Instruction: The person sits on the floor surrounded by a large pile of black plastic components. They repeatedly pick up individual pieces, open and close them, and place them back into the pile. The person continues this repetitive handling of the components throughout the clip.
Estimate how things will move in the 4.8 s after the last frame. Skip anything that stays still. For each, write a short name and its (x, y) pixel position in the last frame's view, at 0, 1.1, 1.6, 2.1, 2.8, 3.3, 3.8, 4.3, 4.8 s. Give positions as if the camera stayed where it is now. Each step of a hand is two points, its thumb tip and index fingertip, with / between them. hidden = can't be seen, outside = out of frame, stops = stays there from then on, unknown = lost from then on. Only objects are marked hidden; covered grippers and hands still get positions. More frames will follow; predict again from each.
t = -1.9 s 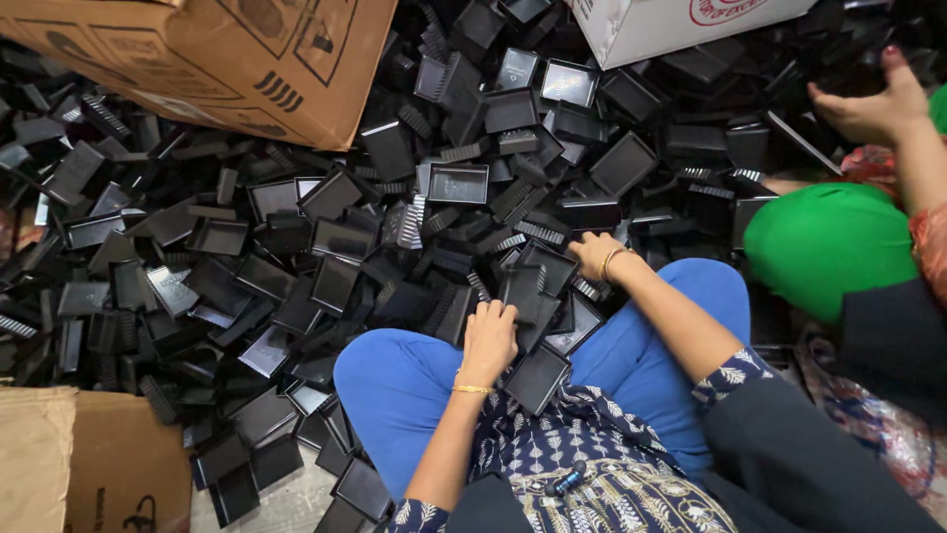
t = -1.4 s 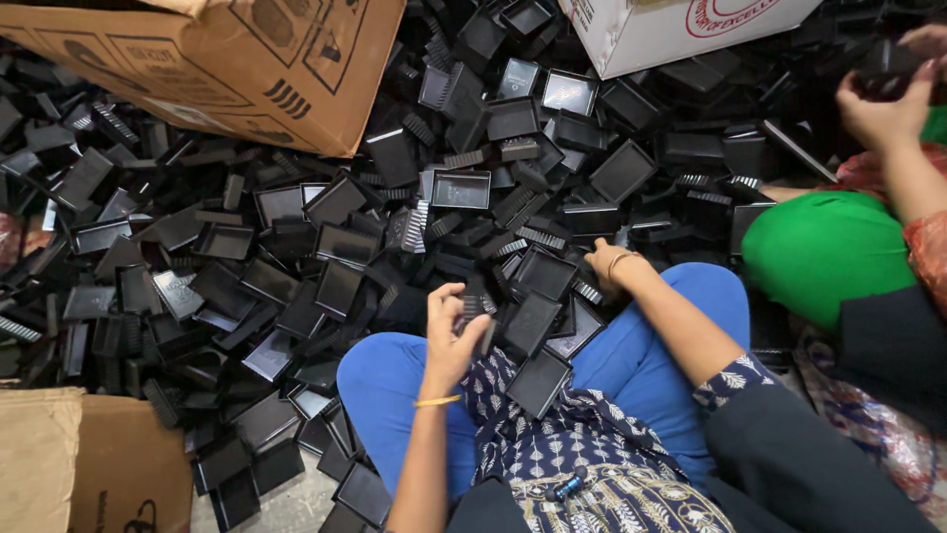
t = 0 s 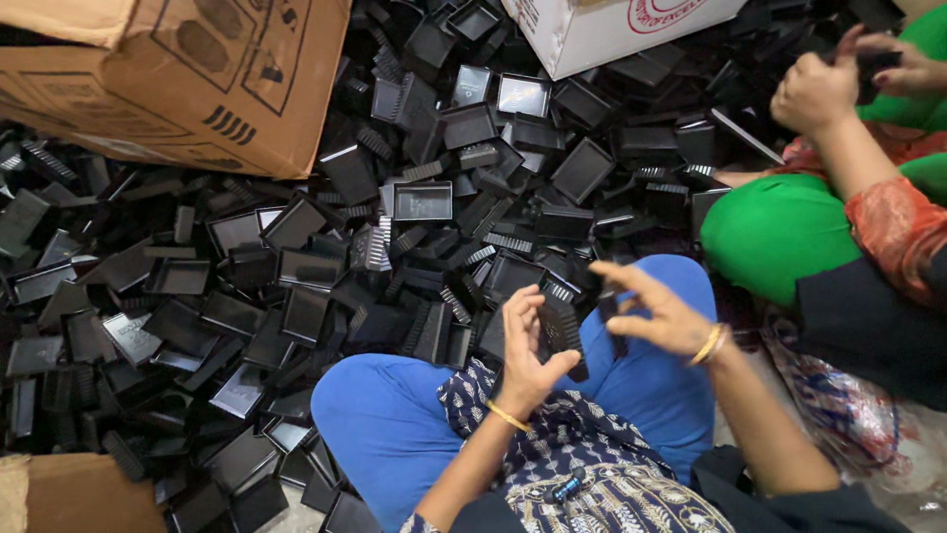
black plastic case lid: (611, 318) (571, 316) (560, 327) hidden hidden hidden hidden hidden hidden
black plastic case half: hidden hidden hidden hidden (384, 343) (394, 395) (371, 405) (384, 388) (503, 344)
black ribbed plastic case half: hidden hidden hidden hidden hidden hidden (667, 260) (607, 285) (523, 319)
left hand: (576, 357)/(543, 300) (567, 365)/(555, 305) (536, 343)/(523, 309) (495, 340)/(486, 316) (465, 338)/(435, 316) (385, 379)/(374, 364) (408, 407)/(367, 387) (411, 393)/(368, 368) (538, 365)/(496, 317)
right hand: (610, 327)/(595, 266) (574, 357)/(571, 281) (578, 316)/(571, 285) unknown

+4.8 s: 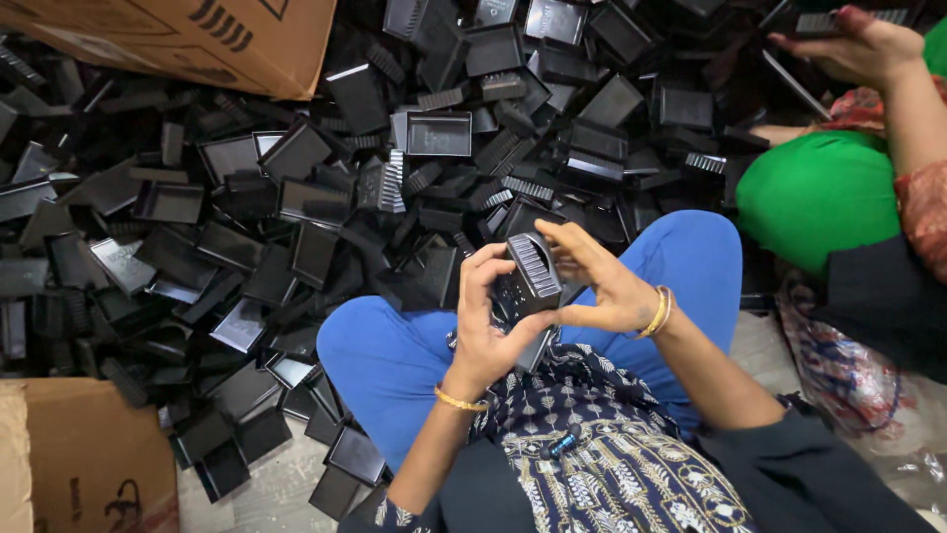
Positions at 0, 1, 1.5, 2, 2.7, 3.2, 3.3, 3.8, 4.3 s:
black plastic case half: (512, 293) (585, 140) hidden hidden hidden hidden hidden hidden hidden
black ribbed plastic case half: (536, 269) (585, 120) hidden hidden hidden hidden hidden hidden hidden
black plastic case half: hidden hidden (536, 233) (536, 233) (536, 233) (513, 233) (516, 241) (530, 260) (532, 260)
black plastic case lid: hidden hidden hidden hidden (577, 152) (550, 257) (546, 255) (550, 264) (551, 250)
left hand: (548, 317)/(509, 266) (509, 306)/(484, 266) (471, 297)/(464, 278) (495, 286)/(488, 266) (529, 242)/(510, 213) (533, 250)/(488, 187) (537, 262)/(496, 191) (530, 263)/(521, 215) (556, 284)/(528, 231)
right hand: (551, 325)/(538, 226) (639, 146)/(644, 118) (584, 192)/(594, 159) (575, 206)/(589, 179) (570, 180)/(590, 143) (537, 280)/(555, 225) (550, 269)/(560, 214) (563, 249)/(551, 228) (570, 269)/(549, 236)

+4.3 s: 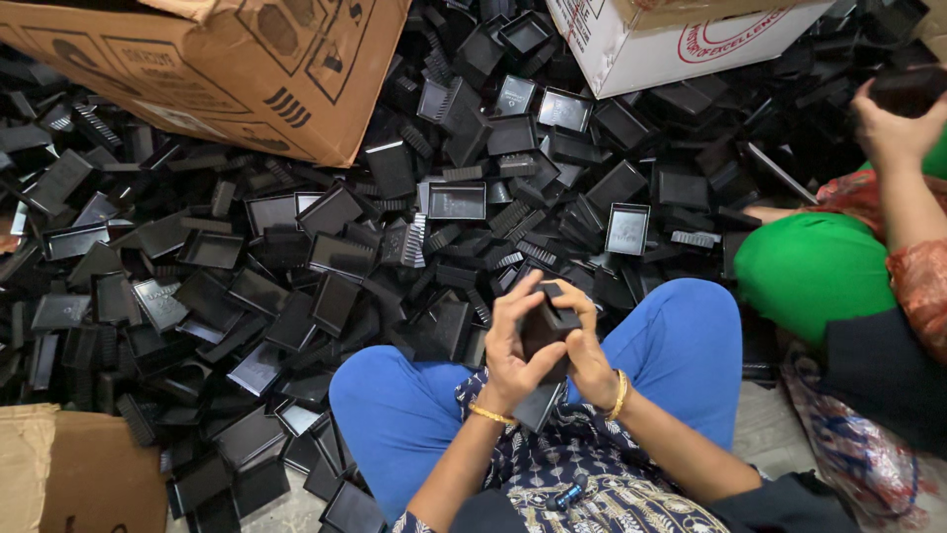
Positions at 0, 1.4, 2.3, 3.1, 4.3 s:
left hand: (564, 343)/(538, 292) (482, 340)/(458, 309) (570, 322)/(554, 285) (450, 347)/(428, 309) (468, 343)/(439, 306)
right hand: (578, 330)/(558, 299) (633, 110)/(647, 83) (593, 243)/(604, 215) (598, 243)/(581, 202) (503, 311)/(492, 267)

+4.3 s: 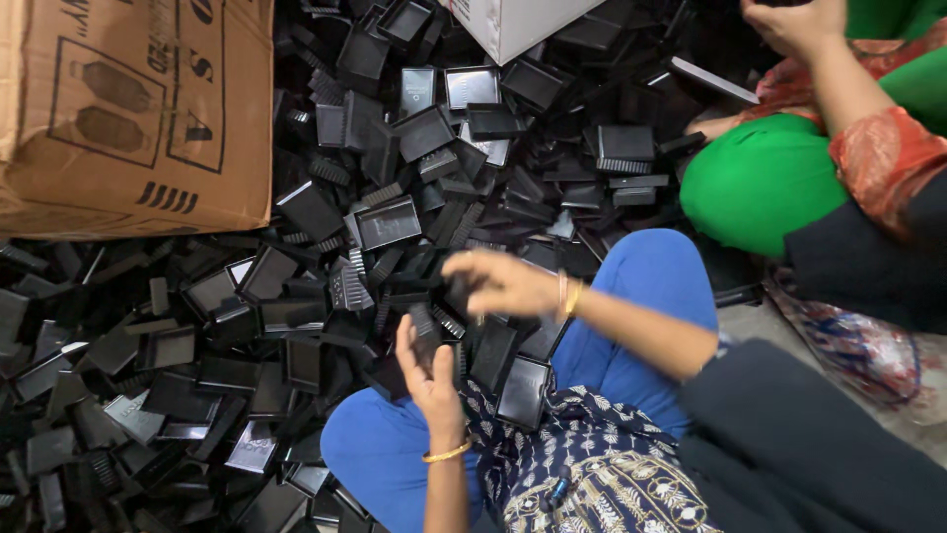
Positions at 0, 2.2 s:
right hand: (473, 304)/(449, 264) (510, 35)/(513, 30)

